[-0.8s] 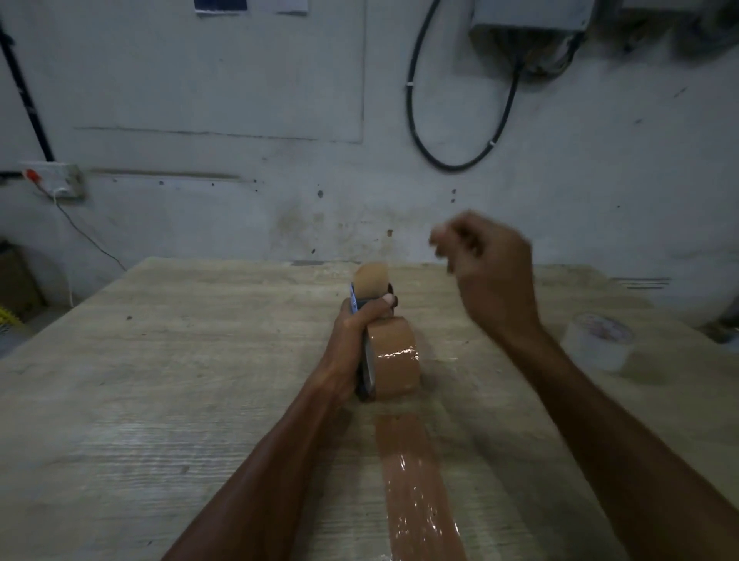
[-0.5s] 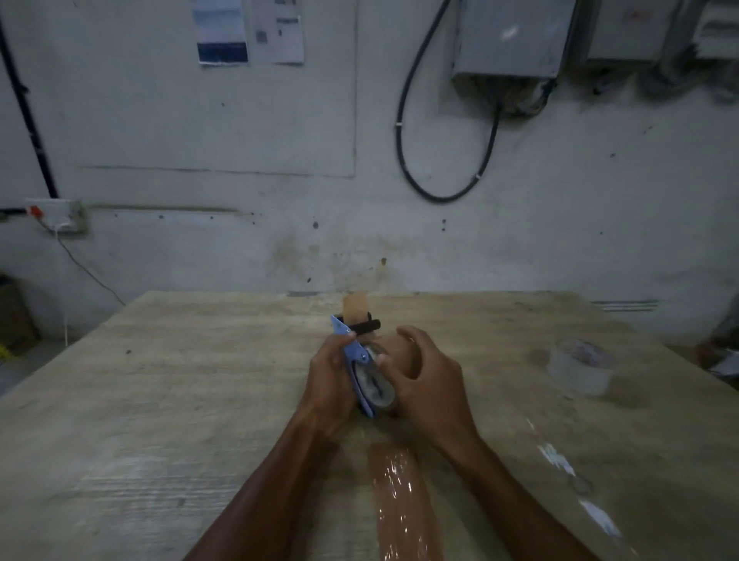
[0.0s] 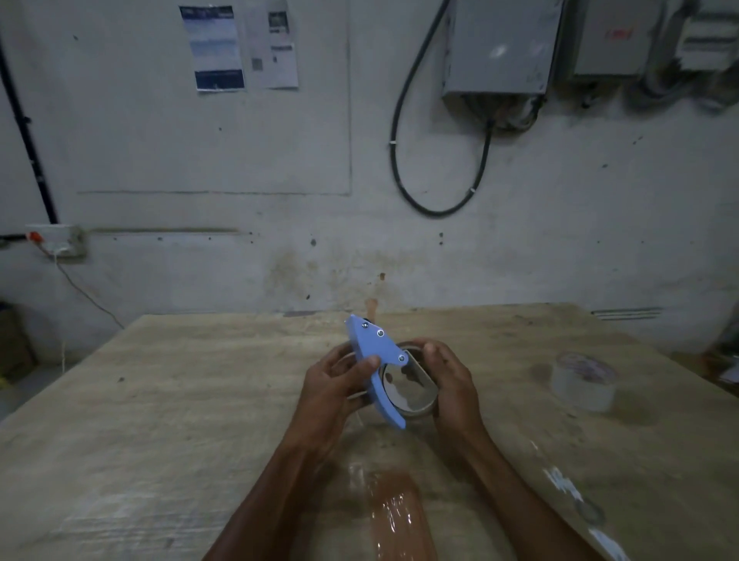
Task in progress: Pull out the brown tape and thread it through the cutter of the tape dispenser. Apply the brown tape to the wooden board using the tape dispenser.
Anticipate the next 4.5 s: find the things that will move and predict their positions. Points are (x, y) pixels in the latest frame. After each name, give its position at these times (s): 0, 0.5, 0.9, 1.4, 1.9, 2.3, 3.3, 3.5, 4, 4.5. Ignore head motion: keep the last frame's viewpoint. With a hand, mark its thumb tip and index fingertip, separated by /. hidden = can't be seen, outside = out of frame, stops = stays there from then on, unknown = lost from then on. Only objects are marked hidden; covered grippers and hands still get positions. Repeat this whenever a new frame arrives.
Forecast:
blue tape dispenser with brown tape roll: (389, 372) (378, 364) (388, 368) (388, 386) (412, 423) outside outside outside outside outside
left hand: (379, 366)/(372, 347) (395, 365)/(351, 344) (344, 318)/(366, 325) (382, 316)/(388, 319) (376, 321)/(398, 323) (409, 439)/(401, 446) (404, 495)/(385, 476) (455, 468)/(440, 438) (456, 476)/(453, 438) (456, 475)/(454, 438)
right hand: (423, 345)/(407, 349) (363, 396)/(379, 370) (389, 378)/(388, 364) (387, 390)/(385, 381) (402, 386)/(409, 425) (442, 514)/(439, 533) outside outside outside outside

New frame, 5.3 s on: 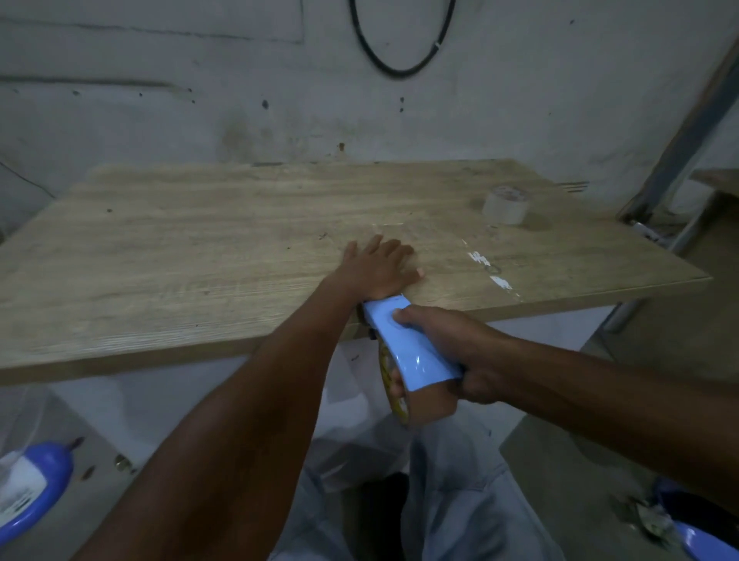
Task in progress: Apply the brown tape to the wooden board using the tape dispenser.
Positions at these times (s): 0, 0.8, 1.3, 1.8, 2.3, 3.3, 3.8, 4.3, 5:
blue tape dispenser with brown tape roll: (411, 356) (416, 379) (415, 381) (417, 385) (415, 387) (409, 399) (474, 269) (435, 221) (414, 212)
left hand: (420, 269)/(409, 247) (429, 277)/(413, 249) (430, 280)/(413, 250) (431, 281)/(411, 251) (430, 282)/(411, 252) (432, 283)/(401, 246) (411, 265)/(393, 232) (376, 239)/(350, 224) (344, 233)/(328, 220)
right hand: (387, 321)/(389, 353) (392, 342)/(390, 374) (396, 333)/(394, 371) (396, 334)/(394, 373) (398, 333)/(397, 369) (391, 349)/(385, 381) (460, 256)/(448, 269) (433, 227)/(448, 228) (411, 238)/(411, 216)

